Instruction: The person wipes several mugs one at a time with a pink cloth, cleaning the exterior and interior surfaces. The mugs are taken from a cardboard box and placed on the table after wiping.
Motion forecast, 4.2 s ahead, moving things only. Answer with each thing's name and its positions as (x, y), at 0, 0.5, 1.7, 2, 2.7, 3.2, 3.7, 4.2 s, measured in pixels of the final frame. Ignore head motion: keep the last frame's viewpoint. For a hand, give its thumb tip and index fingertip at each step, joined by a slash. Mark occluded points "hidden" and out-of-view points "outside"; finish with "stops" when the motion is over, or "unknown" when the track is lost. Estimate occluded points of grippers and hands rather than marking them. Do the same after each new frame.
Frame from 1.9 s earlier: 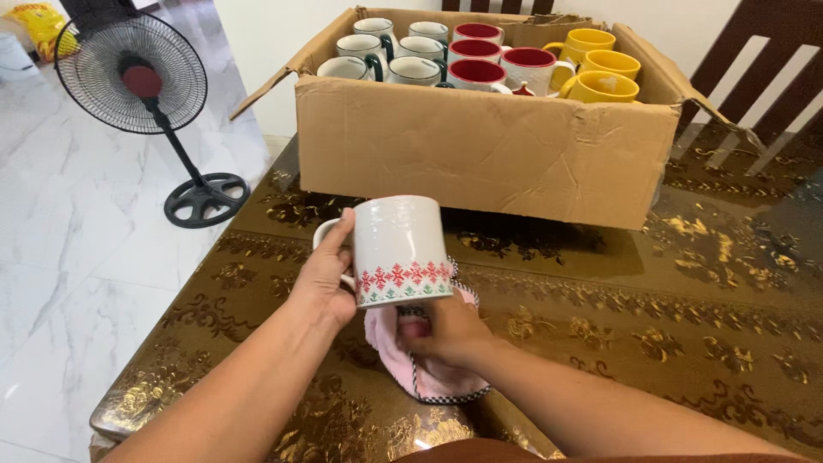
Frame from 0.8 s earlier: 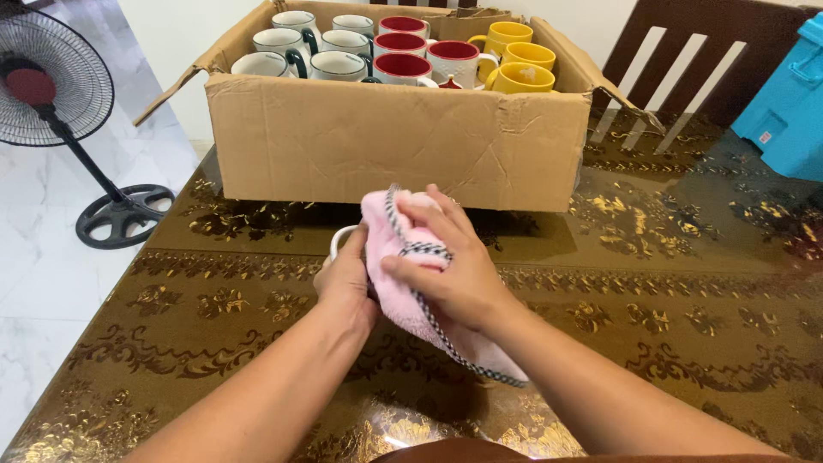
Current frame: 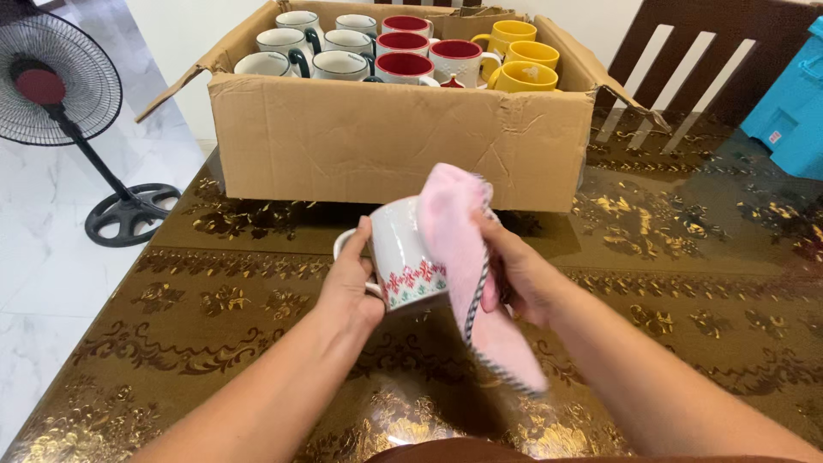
white Christmas mug with red interior: (411, 251) (416, 250) (398, 241) (410, 248) (420, 241) (425, 241) (433, 234) (447, 217)
pink cloth with checkered trim: (469, 264) (500, 245) (442, 241) (455, 242) (472, 262) (485, 261) (491, 258) (513, 249)
left hand: (364, 219)/(393, 234) (367, 215)/(370, 230) (381, 203)/(379, 219) (380, 201)/(377, 217) (383, 200)/(380, 214) (392, 197)/(386, 213) (397, 193)/(394, 206) (392, 182)/(410, 199)
right hand: (479, 219)/(461, 246) (477, 238)/(502, 177) (415, 232)/(446, 180) (422, 209)/(447, 164) (436, 196)/(456, 160) (454, 201)/(474, 169) (454, 222)/(458, 170) (491, 175)/(446, 198)

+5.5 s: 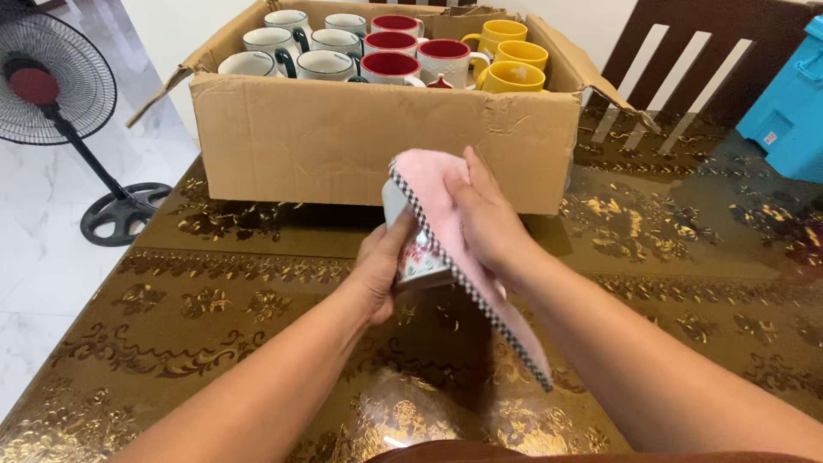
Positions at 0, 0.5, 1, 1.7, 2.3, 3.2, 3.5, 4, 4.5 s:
white Christmas mug with red interior: (419, 234) (427, 237) (397, 245) (404, 233) (416, 260) (395, 226) (390, 235) (391, 222) (408, 229)
pink cloth with checkered trim: (457, 244) (491, 260) (441, 261) (459, 263) (445, 254) (458, 271) (460, 273) (448, 265) (458, 282)
left hand: (405, 208)/(425, 218) (415, 205)/(423, 216) (393, 221)/(408, 229) (399, 200)/(417, 218) (397, 227)/(424, 236) (340, 217)/(417, 214) (352, 218)/(419, 216) (334, 215)/(412, 212) (352, 218)/(425, 217)
right hand: (451, 173)/(466, 149) (472, 178)/(440, 202) (417, 209)/(440, 167) (443, 190)/(444, 176) (429, 182)/(431, 167) (410, 277)/(402, 231) (404, 269)/(401, 212) (400, 306)/(405, 245) (396, 267)/(406, 201)

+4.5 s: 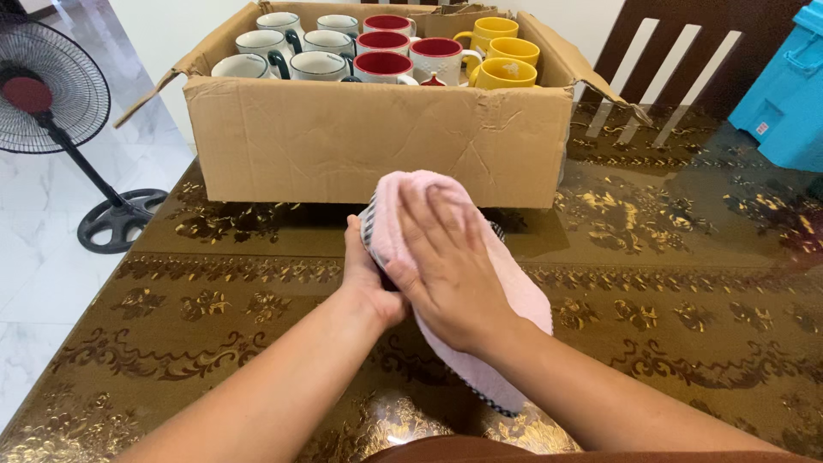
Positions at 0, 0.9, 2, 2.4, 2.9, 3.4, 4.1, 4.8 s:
white Christmas mug with red interior: (406, 227) (441, 242) (428, 251) (413, 240) (389, 249) (413, 262) (426, 232) (411, 219)
pink cloth with checkered trim: (457, 277) (512, 276) (473, 286) (489, 259) (432, 260) (482, 301) (422, 334) (458, 300)
left hand: (350, 217)/(423, 214) (420, 217)/(424, 212) (371, 144)/(395, 182) (358, 161)/(368, 178) (359, 174)/(365, 196) (395, 190)/(385, 214) (414, 169)/(398, 193) (393, 147)/(378, 169)
right hand: (394, 263)/(402, 198) (472, 186)/(443, 203) (477, 209)/(435, 208) (510, 192)/(489, 205) (406, 249)/(413, 233) (410, 282)/(401, 271) (404, 198)/(392, 206) (426, 270)/(400, 227)

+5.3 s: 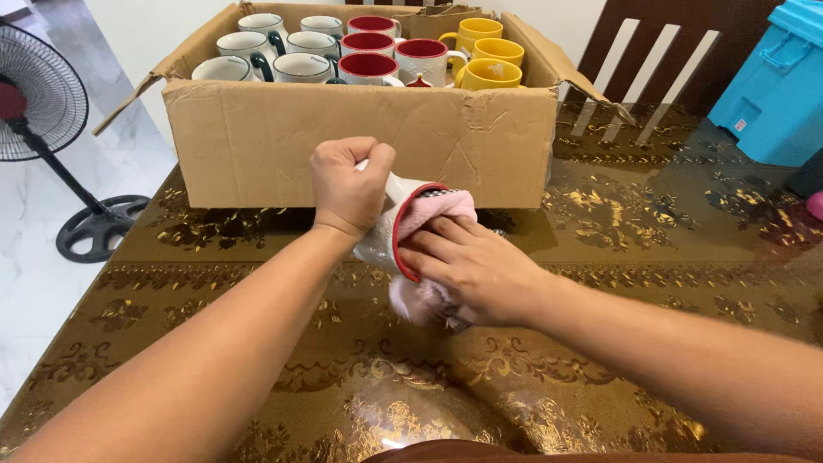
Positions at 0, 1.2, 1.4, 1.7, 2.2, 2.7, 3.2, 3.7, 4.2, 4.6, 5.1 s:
white Christmas mug with red interior: (401, 228) (412, 212) (402, 229) (394, 223) (395, 172) (409, 203) (417, 196) (408, 210) (409, 229) (407, 229) (405, 219)
pink cloth with checkered trim: (431, 257) (421, 270) (438, 254) (425, 264) (432, 285) (443, 270) (461, 276) (465, 297) (435, 317) (447, 311) (443, 290)
left hand: (381, 146)/(366, 174) (386, 121)/(377, 156) (395, 138)/(382, 174) (405, 126)/(399, 152) (343, 172)/(386, 174) (354, 161)/(400, 171) (347, 160)/(394, 185) (363, 186)/(388, 178) (361, 193)/(399, 205) (372, 183)/(401, 202) (358, 178)/(394, 190)
right hand: (446, 294)/(401, 248) (412, 294)/(380, 239) (429, 286)/(405, 260) (434, 285)/(418, 264) (397, 230)/(390, 192) (466, 275)/(445, 259) (450, 266)/(423, 229) (421, 245)/(407, 217) (413, 316)/(391, 264) (419, 326)/(398, 262) (422, 304)/(391, 267)

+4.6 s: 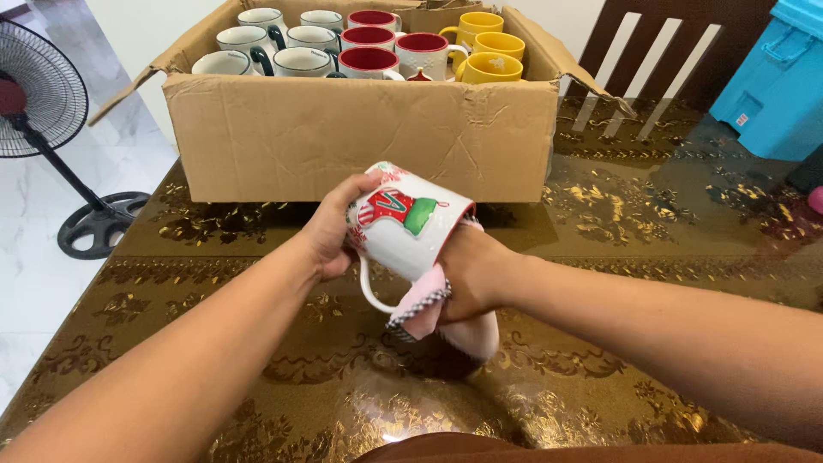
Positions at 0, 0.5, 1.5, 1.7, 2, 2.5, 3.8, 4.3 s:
white Christmas mug with red interior: (409, 221) (406, 211) (402, 183) (400, 187) (398, 189) (412, 190) (417, 175) (435, 181)
pink cloth with checkered trim: (447, 302) (445, 282) (437, 244) (454, 248) (450, 247) (442, 265) (457, 255) (475, 254)
left hand: (374, 174)/(403, 194) (360, 169)/(396, 182) (374, 161)/(371, 138) (365, 161)/(369, 145) (364, 162)/(370, 147) (369, 168)/(391, 174) (366, 135)/(403, 145) (388, 137)/(425, 150)
right hand: (420, 317)/(400, 253) (423, 295)/(393, 259) (449, 145)/(425, 165) (436, 157)/(419, 172) (431, 226)/(427, 192) (412, 252)/(411, 214) (454, 265)/(435, 243) (468, 255)/(451, 236)

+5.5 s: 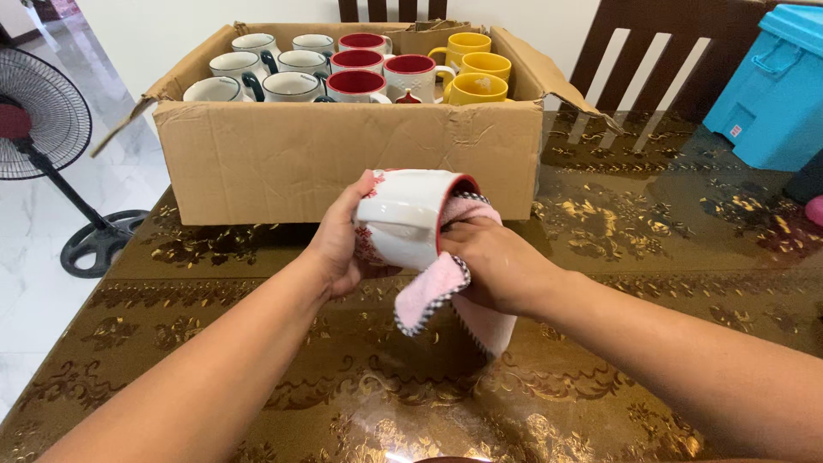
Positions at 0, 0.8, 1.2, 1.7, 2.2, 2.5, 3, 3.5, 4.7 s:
white Christmas mug with red interior: (414, 219) (401, 248) (415, 260) (546, 255) (716, 268) (729, 267) (752, 256) (751, 243) (754, 238)
pink cloth with checkered trim: (457, 283) (453, 294) (467, 298) (596, 292) (800, 352) (816, 358) (798, 340) (796, 344) (771, 356)
left hand: (366, 171)/(410, 193) (359, 225)/(385, 218) (392, 215)/(394, 231) (508, 223)/(494, 230) (661, 239)/(642, 246) (685, 242)/(667, 248) (710, 239)/(694, 245) (711, 229)/(695, 236) (661, 290)/(644, 228)
right hand: (452, 281)/(442, 261) (443, 292)/(422, 268) (460, 307)/(444, 284) (613, 306)/(597, 241) outside (810, 370)/(815, 324) (748, 323)/(799, 305) (742, 315)/(788, 306) (725, 329)/(725, 269)

